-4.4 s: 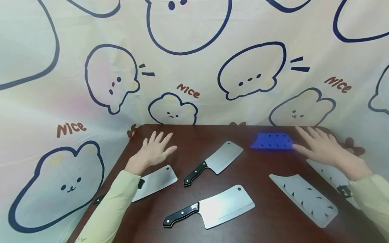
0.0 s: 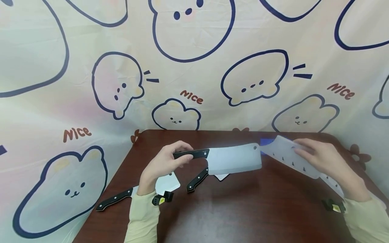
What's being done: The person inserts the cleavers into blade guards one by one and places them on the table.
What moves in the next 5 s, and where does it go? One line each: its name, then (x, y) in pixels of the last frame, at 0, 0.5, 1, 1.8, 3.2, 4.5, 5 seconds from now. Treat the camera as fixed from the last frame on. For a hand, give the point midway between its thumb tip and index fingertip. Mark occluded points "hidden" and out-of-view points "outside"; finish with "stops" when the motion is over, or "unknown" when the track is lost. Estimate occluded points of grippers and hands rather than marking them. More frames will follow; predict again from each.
steel cleaver with black handle: (220, 159) (219, 149) (215, 138) (210, 139) (211, 141) (217, 149) (215, 153)
translucent white blade guard: (296, 156) (296, 150) (301, 142) (301, 149) (298, 158) (303, 160) (303, 162)
left hand: (188, 155) (181, 146) (175, 140) (168, 140) (167, 140) (178, 155) (176, 159)
right hand: (292, 147) (292, 136) (308, 131) (315, 134) (311, 138) (321, 137) (320, 138)

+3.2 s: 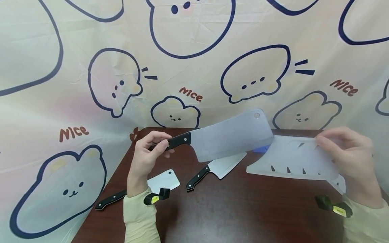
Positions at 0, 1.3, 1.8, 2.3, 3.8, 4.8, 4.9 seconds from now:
steel cleaver with black handle: (210, 140) (216, 149) (214, 153) (221, 172) (210, 166) (217, 167) (216, 167)
translucent white blade guard: (299, 158) (305, 160) (304, 162) (317, 168) (302, 161) (293, 164) (293, 164)
left hand: (164, 140) (176, 155) (174, 159) (182, 168) (168, 156) (172, 155) (171, 155)
right hand: (313, 137) (323, 136) (322, 138) (331, 140) (315, 138) (309, 138) (308, 139)

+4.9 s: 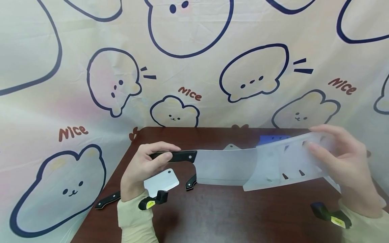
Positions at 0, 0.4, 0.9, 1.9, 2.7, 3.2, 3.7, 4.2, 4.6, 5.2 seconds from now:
steel cleaver with black handle: (215, 165) (212, 164) (220, 158) hidden (235, 168) (228, 166) (207, 151) (195, 147) (192, 145) (186, 146)
translucent white blade guard: (291, 162) (289, 161) (278, 154) hidden (258, 169) (250, 166) (223, 150) (206, 144) (201, 142) (196, 143)
left hand: (170, 154) (168, 152) (177, 150) unknown
right hand: (306, 137) (304, 135) (295, 132) unknown

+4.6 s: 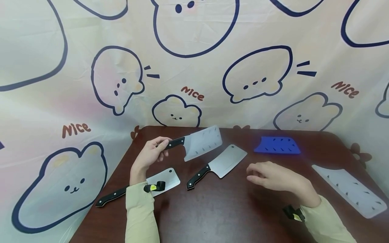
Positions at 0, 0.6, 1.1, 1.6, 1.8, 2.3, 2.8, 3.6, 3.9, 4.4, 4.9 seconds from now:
steel cleaver with black handle: (194, 144) (184, 146) (183, 147) (184, 150) stops
translucent white blade guard: (204, 142) (194, 143) (192, 144) (194, 146) stops
steel cleaver with black handle: (220, 166) (220, 166) (220, 166) (220, 166) (220, 166) (220, 166) (220, 166) (220, 167) (218, 169) (223, 184) (225, 177)
blue blade guard: (278, 145) (278, 145) (278, 145) (278, 145) (278, 145) (278, 145) (278, 145) (271, 154) (272, 155) (272, 156) (275, 157)
left hand: (166, 142) (161, 145) (157, 148) (163, 149) (172, 152) (189, 166) (194, 175) (194, 182) (194, 184) (190, 185) (191, 178)
right hand: (243, 178) (246, 170) (256, 163) (268, 156) (271, 156) (276, 153) (274, 150) (276, 152) (275, 155) (274, 158) (274, 159)

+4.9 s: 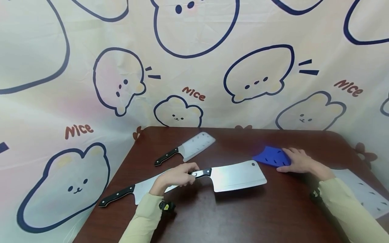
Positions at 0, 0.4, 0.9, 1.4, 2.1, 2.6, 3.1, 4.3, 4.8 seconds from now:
steel cleaver with black handle: (226, 178) (225, 169) (218, 154) (213, 141) (195, 137) (191, 138) (188, 141) (189, 146) (189, 146)
blue blade guard: (274, 157) (276, 156) (279, 156) (274, 146) (272, 143) (265, 147) (258, 156) (260, 161) (260, 162)
left hand: (192, 178) (192, 171) (185, 155) (176, 146) (157, 144) (153, 145) (148, 146) stops
right hand: (276, 158) (276, 157) (278, 157) (273, 151) (273, 152) (268, 156) (262, 167) (263, 175) (262, 176)

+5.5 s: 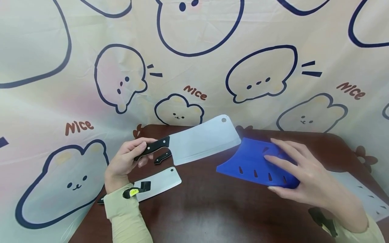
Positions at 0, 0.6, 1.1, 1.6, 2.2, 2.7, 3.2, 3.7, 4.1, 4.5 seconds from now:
steel cleaver with black handle: (190, 144) (190, 146) (190, 144) (191, 146) (191, 149) (190, 152) (194, 157) (196, 168) (192, 170) (194, 160)
blue blade guard: (261, 163) (262, 163) (261, 164) (261, 164) (267, 166) (267, 167) (272, 163) (279, 167) (278, 169) (275, 151)
left hand: (147, 145) (148, 145) (148, 144) (152, 148) (154, 152) (152, 155) (156, 158) (159, 163) (154, 164) (155, 155)
right hand: (263, 177) (264, 176) (264, 177) (263, 177) (271, 178) (273, 179) (277, 177) (282, 183) (285, 182) (284, 161)

